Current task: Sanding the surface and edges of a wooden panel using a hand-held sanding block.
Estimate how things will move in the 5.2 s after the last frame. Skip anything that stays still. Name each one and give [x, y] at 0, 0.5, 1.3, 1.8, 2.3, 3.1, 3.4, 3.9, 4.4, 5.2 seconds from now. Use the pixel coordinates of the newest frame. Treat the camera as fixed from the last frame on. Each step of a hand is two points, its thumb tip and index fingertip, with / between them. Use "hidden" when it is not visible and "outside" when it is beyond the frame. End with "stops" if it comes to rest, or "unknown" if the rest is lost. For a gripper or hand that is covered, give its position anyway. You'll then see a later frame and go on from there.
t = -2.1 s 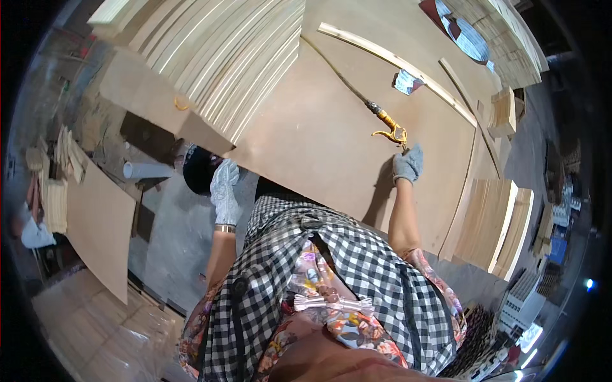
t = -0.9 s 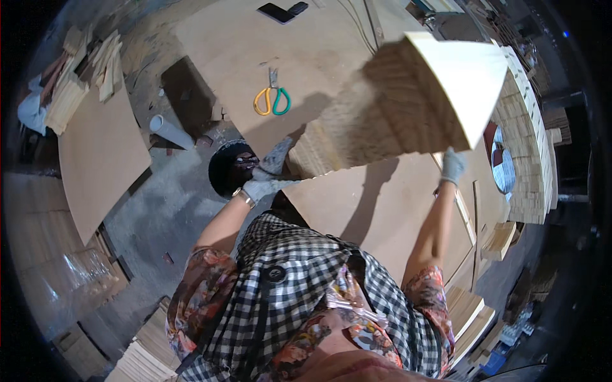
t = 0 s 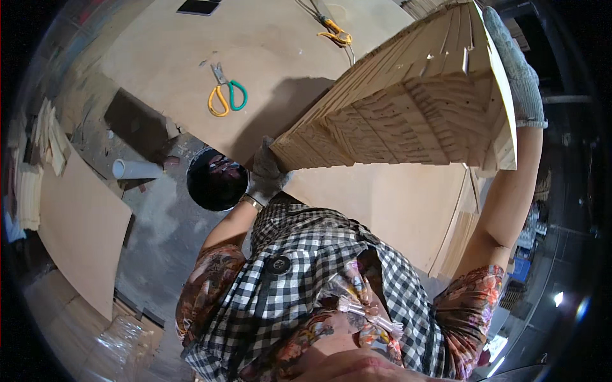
stack of wooden slats: [411, 110] [432, 97] [394, 109] [374, 91] [457, 106] [490, 128] [488, 149] [493, 145] [506, 149] [500, 149]
left hand: [290, 167]/[279, 147] [350, 119]/[342, 95] [318, 106]/[328, 99] [324, 74]/[309, 73] [437, 85]/[425, 82] [486, 143]/[485, 140] [487, 167]/[482, 169] [495, 174]/[493, 172] [504, 149]/[502, 149] [497, 152]/[494, 145]
right hand: [492, 22]/[478, 4] [482, 72]/[479, 68] [451, 94]/[449, 88] [430, 106]/[420, 102] [479, 117]/[481, 118] [502, 118]/[502, 120] [494, 131]/[494, 132] [498, 132]/[499, 128] [508, 175]/[507, 175] [496, 177]/[497, 172]

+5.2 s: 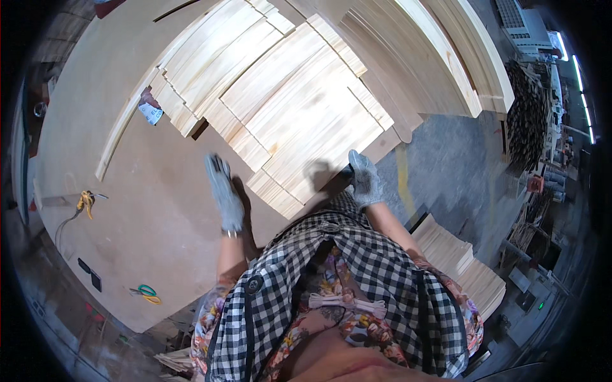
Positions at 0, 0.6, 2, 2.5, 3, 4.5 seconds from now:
stack of wooden slats: [277, 95] [293, 88] [261, 108] [238, 111] [274, 98] [264, 91]
folded red and blue sandpaper: [150, 107] [150, 107] [150, 107] [135, 113] [155, 116] [155, 116]
left hand: [235, 167]/[211, 153] [264, 175]/[242, 162] [213, 126]/[201, 119] [143, 130]/[142, 121] [199, 82]/[183, 73] [151, 74]/[138, 66]
right hand: [356, 173]/[350, 154] [351, 171]/[346, 159] [337, 152]/[341, 146] [341, 159]/[347, 150] [357, 159]/[362, 153] [316, 31]/[337, 14]

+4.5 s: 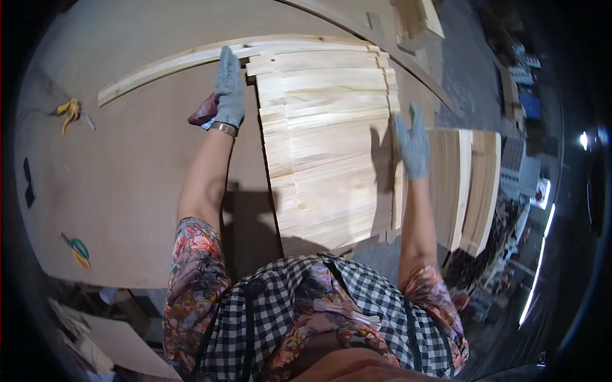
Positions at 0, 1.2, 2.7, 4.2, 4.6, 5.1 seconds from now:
stack of wooden slats: [327, 143] [347, 126] [296, 192] [344, 177] [328, 170] [322, 168]
left hand: [235, 68]/[225, 52] [282, 52]/[261, 36] [185, 137]/[179, 111] [289, 226]/[271, 194] [291, 239]/[269, 216] [272, 179]/[252, 161]
right hand: [395, 118]/[413, 107] [416, 57]/[413, 48] [318, 300]/[317, 289] [342, 271]/[342, 267] [347, 254]/[344, 253] [377, 241]/[394, 233]

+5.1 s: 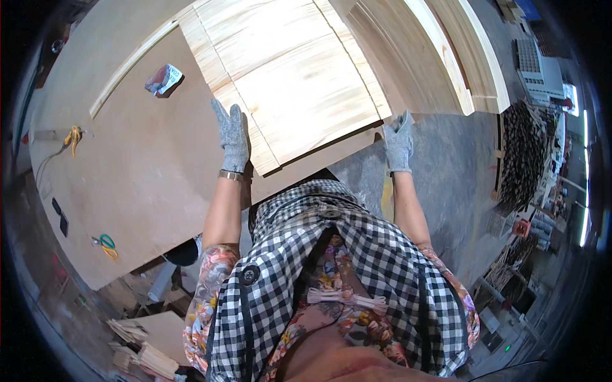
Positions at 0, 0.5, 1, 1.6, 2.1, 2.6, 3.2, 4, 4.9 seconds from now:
stack of wooden slats: [285, 72] [302, 62] [256, 60] [239, 61] [228, 69] [287, 53] [369, 43] [425, 39] [286, 66]
folded red and blue sandpaper: [164, 81] [164, 81] [164, 81] [164, 81] [164, 81] [164, 81] [164, 81] [164, 81] [165, 107]
left hand: [237, 106]/[216, 102] [249, 130]/[229, 120] [206, 136]/[195, 127] [167, 97]/[163, 89] [151, 88]/[142, 87] [214, 65]/[184, 59] outside outside [161, 112]/[151, 110]
right hand: [385, 126]/[402, 112] [380, 130]/[399, 106] [354, 109]/[378, 89] [358, 104]/[380, 83] [358, 97]/[390, 78] [403, 104]/[431, 88] [437, 104]/[458, 94] [472, 106]/[488, 97] [370, 100]/[393, 81]

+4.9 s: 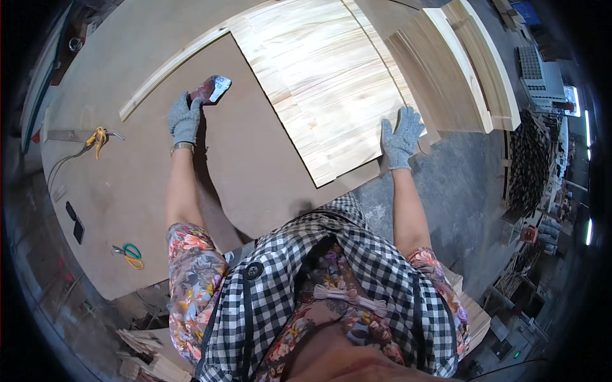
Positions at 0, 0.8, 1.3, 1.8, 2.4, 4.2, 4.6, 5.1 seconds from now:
stack of wooden slats: [320, 81] [318, 98] stops
folded red and blue sandpaper: [210, 91] [331, 142] [348, 141] [388, 132] [402, 103] [416, 131] [403, 132] [389, 131]
left hand: [199, 97]/[189, 93] [316, 142]/[314, 138] [336, 150]/[337, 134] [354, 152]/[363, 121] unknown
right hand: [384, 121]/[406, 107] [336, 151]/[339, 121] [355, 136]/[361, 134] [389, 120]/[394, 126] [396, 80]/[401, 88] [417, 98]/[421, 111] [404, 105]/[409, 117] [393, 108]/[398, 119]

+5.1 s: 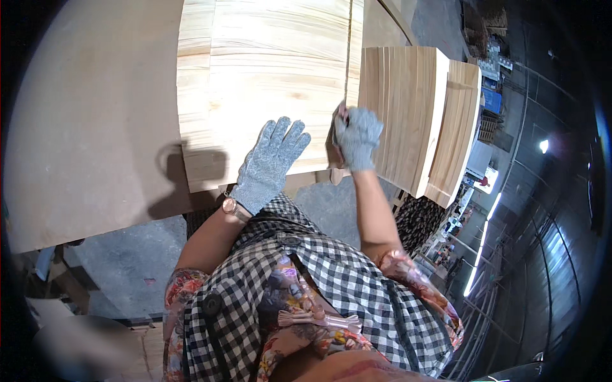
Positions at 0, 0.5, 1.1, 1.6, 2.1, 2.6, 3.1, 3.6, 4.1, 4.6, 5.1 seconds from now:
stack of wooden slats: [270, 81] [270, 81] [229, 95] [237, 85] [238, 81] [239, 76] [258, 62] [262, 50] stops
folded red and blue sandpaper: [338, 132] [331, 130] [314, 189] [313, 146] [318, 137] [318, 120] [334, 126] [335, 121] [354, 108] [377, 97] [370, 64]
right hand: [341, 98]/[349, 111] [337, 101]/[342, 114] [308, 160]/[316, 166] [312, 134]/[321, 139] [320, 108]/[329, 115] [320, 99]/[329, 102] [341, 94]/[352, 101] [339, 93]/[350, 93] [365, 54]/[375, 61] [396, 47]/[402, 56] [389, 31]/[395, 38]

